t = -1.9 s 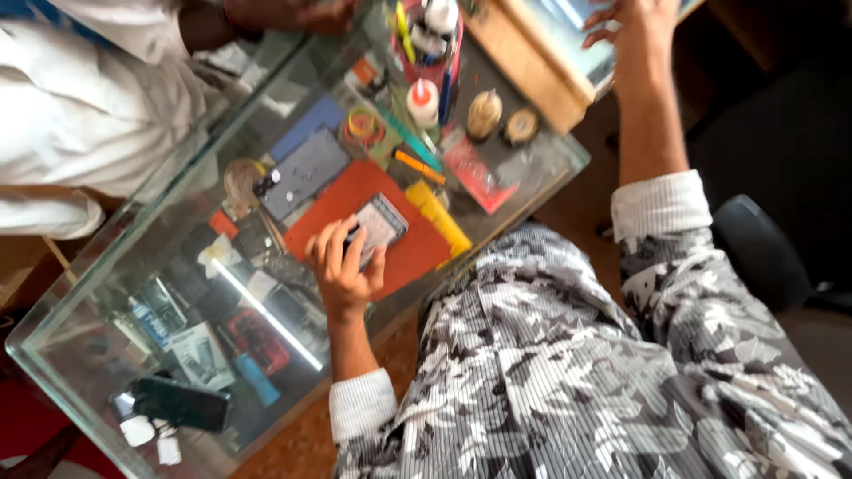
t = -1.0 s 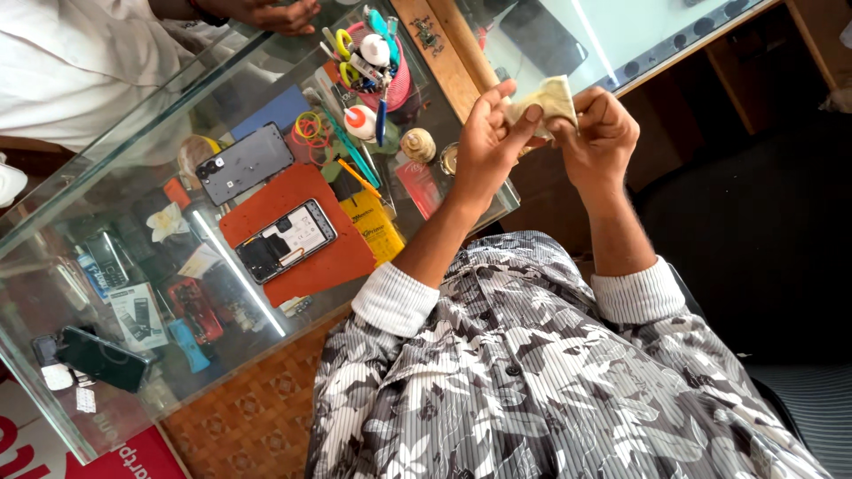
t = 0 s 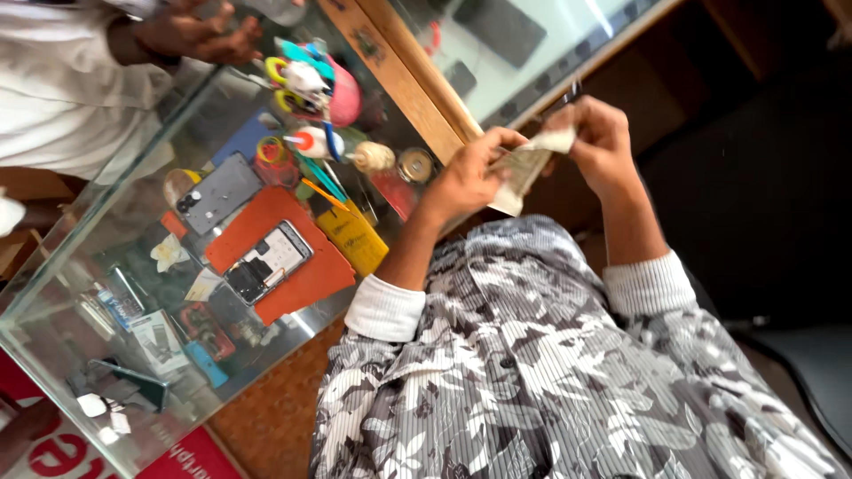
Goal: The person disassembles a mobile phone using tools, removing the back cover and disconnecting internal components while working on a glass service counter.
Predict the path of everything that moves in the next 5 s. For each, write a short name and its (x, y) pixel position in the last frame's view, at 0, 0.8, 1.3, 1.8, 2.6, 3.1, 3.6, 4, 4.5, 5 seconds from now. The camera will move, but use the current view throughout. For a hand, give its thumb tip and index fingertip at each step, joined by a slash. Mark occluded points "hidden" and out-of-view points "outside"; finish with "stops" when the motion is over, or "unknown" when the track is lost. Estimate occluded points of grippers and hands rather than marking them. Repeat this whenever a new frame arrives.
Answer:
grey-green 500 rupee note: (526, 168) (521, 144) (545, 170) (557, 130) hidden hidden hidden hidden hidden hidden
wooden cash drawer: hidden (582, 126) (583, 130) (607, 138) stops
orange 200 rupee note: hidden hidden hidden hidden (602, 107) (584, 166) (568, 158) (578, 123) (582, 177) (427, 249)
blue-green 50 rupee note: hidden hidden hidden hidden hidden hidden (599, 92) (643, 113) (619, 152) (464, 313)
left hand: (513, 172)/(528, 144) (499, 162)/(494, 128) (530, 186)/(543, 161) (545, 169)/(534, 142) (539, 163)/(525, 148) (545, 184)/(538, 148) (543, 181)/(541, 171) (543, 147)/(543, 132) (560, 132)/(559, 129) (479, 133)/(510, 125)
right hand: (557, 139)/(560, 132) (565, 182)/(572, 169) (589, 208)/(595, 199) (562, 145)/(579, 124) (548, 145)/(568, 117) (582, 104)/(578, 119) (580, 100)/(602, 92) (606, 124)/(607, 118) (594, 123)/(619, 97) (563, 124)/(557, 111)

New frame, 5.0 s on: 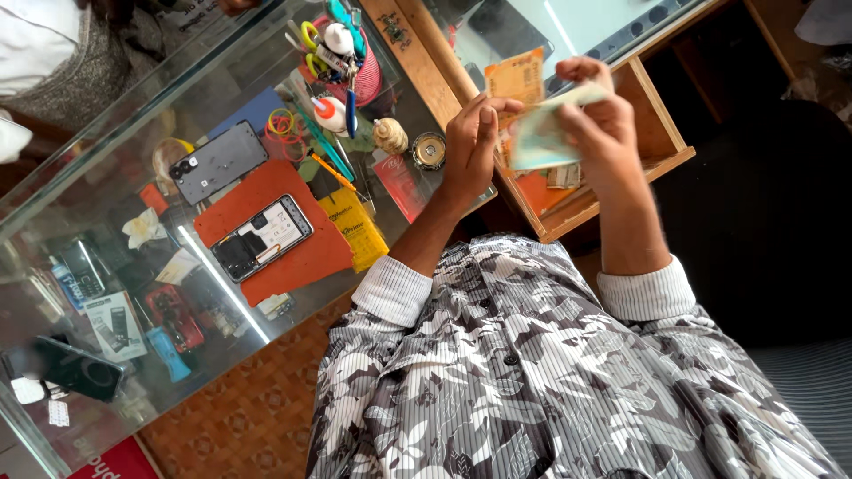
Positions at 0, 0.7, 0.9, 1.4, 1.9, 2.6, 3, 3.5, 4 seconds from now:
wooden cash drawer: (595, 149) (595, 149) (595, 149) (595, 149) (590, 144) (570, 96) (551, 100) hidden hidden
orange 200 rupee note: (516, 88) outside outside outside stops
blue-green 50 rupee note: (556, 128) outside outside outside stops
left hand: (489, 108)/(514, 109) (443, 192)/(446, 178) (450, 188)/(452, 177) (447, 184)/(452, 182) (455, 183)/(460, 188) (464, 179)/(469, 181) (465, 179)/(467, 185) (460, 166)/(471, 166) (462, 192)/(458, 195)
right hand: (562, 110)/(557, 98) outside outside (632, 104)/(674, 89) (601, 169)/(589, 183) (594, 92)/(557, 122) (602, 71)/(538, 98) (553, 92)/(540, 119) (566, 105)/(570, 135)

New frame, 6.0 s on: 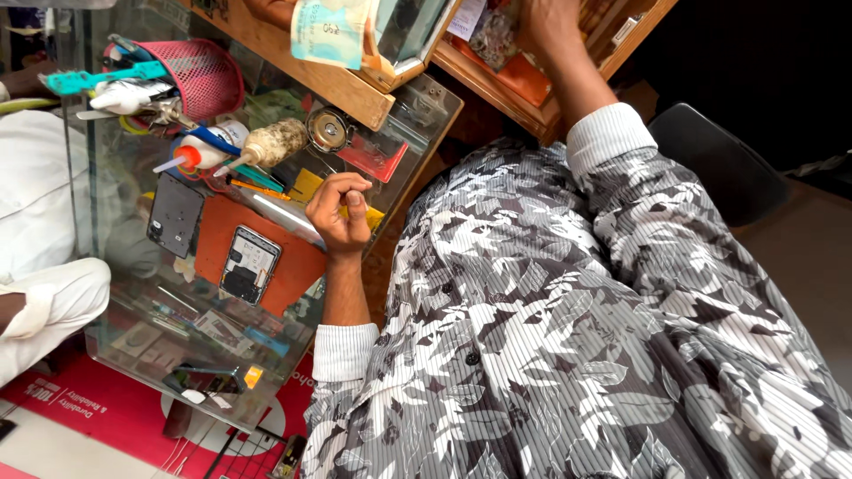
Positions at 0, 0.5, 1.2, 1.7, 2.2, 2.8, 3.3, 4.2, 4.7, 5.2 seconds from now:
wooden cash drawer: (546, 53) (546, 53) (546, 53) (546, 53) (546, 53) (546, 53) (546, 53) (546, 53) outside outside
yellow 20 rupee note: hidden hidden outside outside outside outside outside (366, 50) stops
left hand: (358, 189)/(363, 187) (359, 187)/(363, 186) (357, 192)/(361, 187) (364, 194)/(366, 192) (362, 189)/(364, 187) (367, 185)/(368, 184) (366, 179)/(367, 181) (362, 183)/(364, 183) (363, 188)/(365, 188) (371, 205)/(373, 200)

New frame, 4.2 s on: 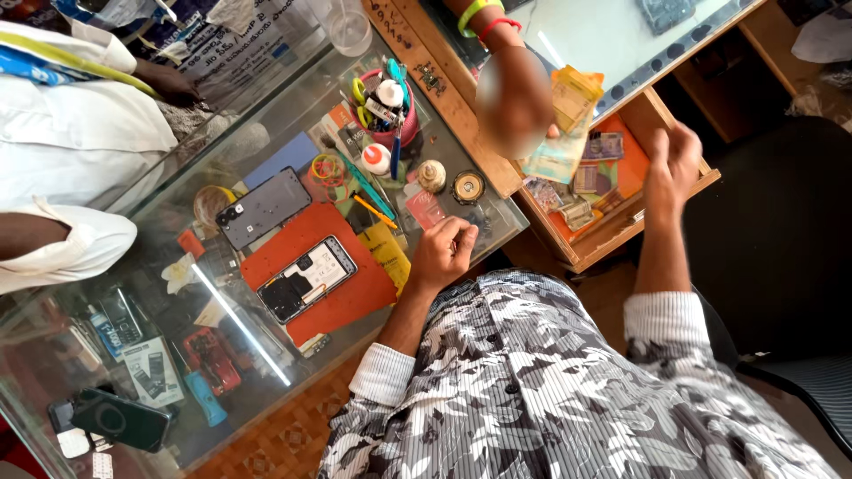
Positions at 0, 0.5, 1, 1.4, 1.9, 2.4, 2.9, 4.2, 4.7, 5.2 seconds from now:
opened smartphone body: (306, 278) (306, 278) (306, 278) (306, 278) (306, 278) (359, 270) (353, 268) (327, 284) (318, 294) (318, 294)
orange precision screwdriver: (374, 212) (374, 212) (374, 212) (374, 212) (374, 212) (413, 198) (402, 215) (391, 268) (386, 279) (385, 269)
wooden cash drawer: (615, 180) (626, 174) (611, 151) hidden hidden hidden hidden hidden hidden hidden
left hand: (474, 227)/(469, 230) (473, 232)/(468, 234) (472, 247)/(467, 247) (471, 242)/(467, 243) (452, 294)/(439, 295) (381, 299)/(339, 259) (386, 291)/(353, 256) (387, 284)/(362, 254) (305, 233)/(283, 212) (311, 229)/(300, 219)
right hand: (662, 134)/(672, 126) (689, 186)/(668, 189) (668, 140)/(606, 161) (668, 126)/(605, 135) (787, 225)/(728, 157) (428, 229)/(423, 212) (407, 233)/(411, 199) (394, 278)/(373, 278) (379, 291)/(363, 291) (385, 274)/(367, 273)

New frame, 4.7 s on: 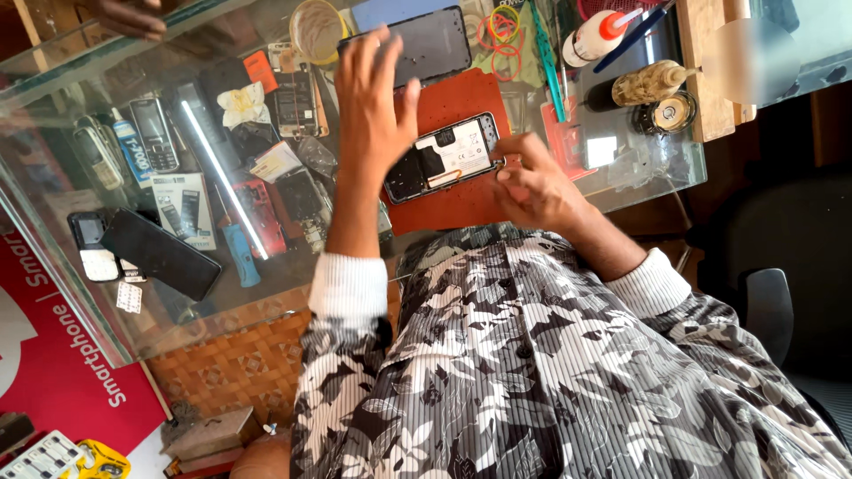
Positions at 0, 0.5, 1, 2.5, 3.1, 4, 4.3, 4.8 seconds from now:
orange precision screwdriver: (513, 162) (509, 151) (516, 140) (524, 128) (505, 142) (512, 190) (461, 197) (497, 160)
left hand: (417, 84)/(400, 49) (426, 82)/(417, 64) (492, 154)/(489, 146) (421, 102)/(414, 93) (414, 69)/(412, 49) (484, 127)/(465, 114) (479, 129)/(462, 116) (488, 141)/(493, 121)
right hand: (497, 174)/(504, 163) (508, 157)/(510, 145) (507, 146)/(518, 126) (514, 138)/(542, 117) (500, 150)/(504, 139) (503, 174)/(482, 159) (496, 182)/(472, 167) (494, 165)/(490, 145)

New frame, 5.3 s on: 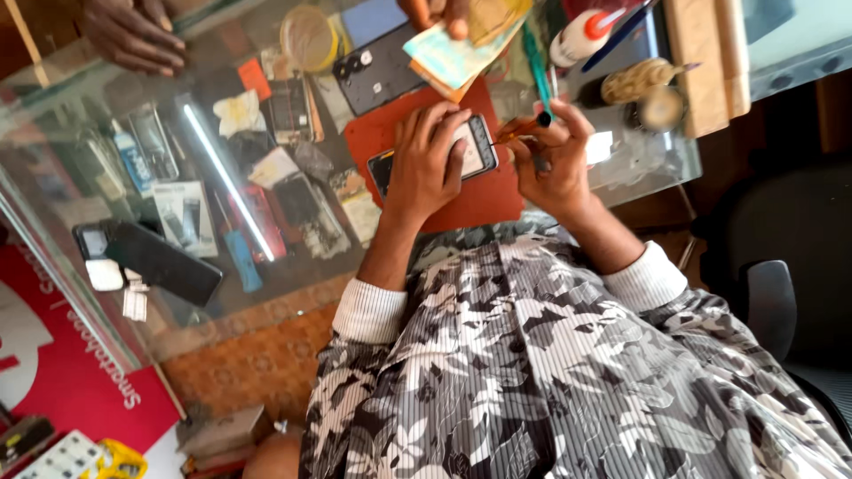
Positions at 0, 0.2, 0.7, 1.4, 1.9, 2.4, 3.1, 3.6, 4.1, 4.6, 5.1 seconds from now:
opened smartphone body: (433, 156) (432, 155) (431, 158) (431, 158) (430, 159) (424, 154) (442, 148) (426, 165) (425, 172) (425, 166) (439, 159)
orange precision screwdriver: (523, 129) (513, 127) (509, 136) (500, 135) (499, 140) (528, 113) (545, 123) (542, 117) (535, 127) (531, 119) (526, 124)
left hand: (464, 141)/(465, 112) (464, 139)/(472, 115) (463, 143)/(473, 117) (466, 142)/(474, 120) (467, 144)/(469, 128) (478, 150)/(476, 139) (471, 121)/(460, 115) (479, 142)/(473, 149) (479, 140)/(473, 135) (484, 156)/(474, 135) (413, 89)/(404, 71)
right hand: (511, 142)/(542, 111) (509, 143)/(535, 121) (504, 145)/(520, 132) (500, 143)/(511, 127) (499, 145)/(513, 133) (516, 129)/(546, 100) (532, 139)/(570, 100) (532, 133)/(575, 91) (528, 141)/(563, 98) (527, 138)/(558, 93) (509, 143)/(546, 111)

